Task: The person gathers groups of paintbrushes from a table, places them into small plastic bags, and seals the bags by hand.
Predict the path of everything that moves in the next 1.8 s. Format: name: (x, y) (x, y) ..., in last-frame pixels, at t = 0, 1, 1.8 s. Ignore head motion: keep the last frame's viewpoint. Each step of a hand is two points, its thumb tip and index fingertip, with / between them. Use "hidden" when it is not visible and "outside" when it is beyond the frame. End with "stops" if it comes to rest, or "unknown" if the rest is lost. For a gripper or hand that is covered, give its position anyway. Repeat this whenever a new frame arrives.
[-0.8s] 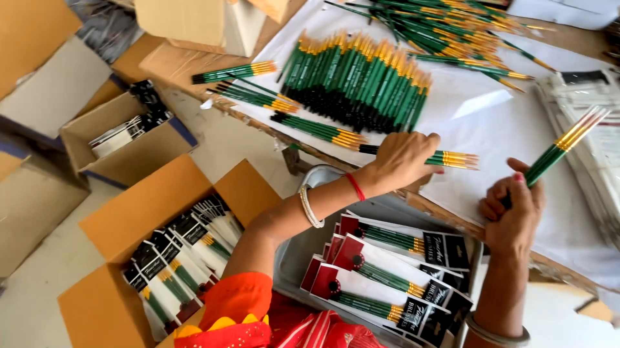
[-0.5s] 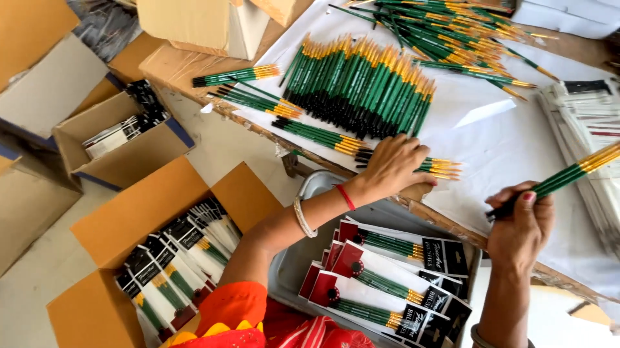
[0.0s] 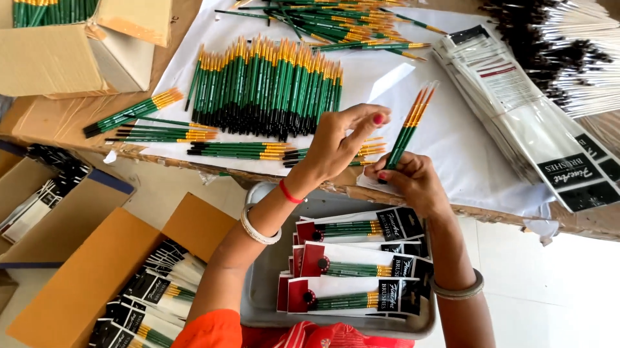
left hand: (379, 121)/(386, 114) (418, 114)/(426, 109) (359, 111)/(370, 87)

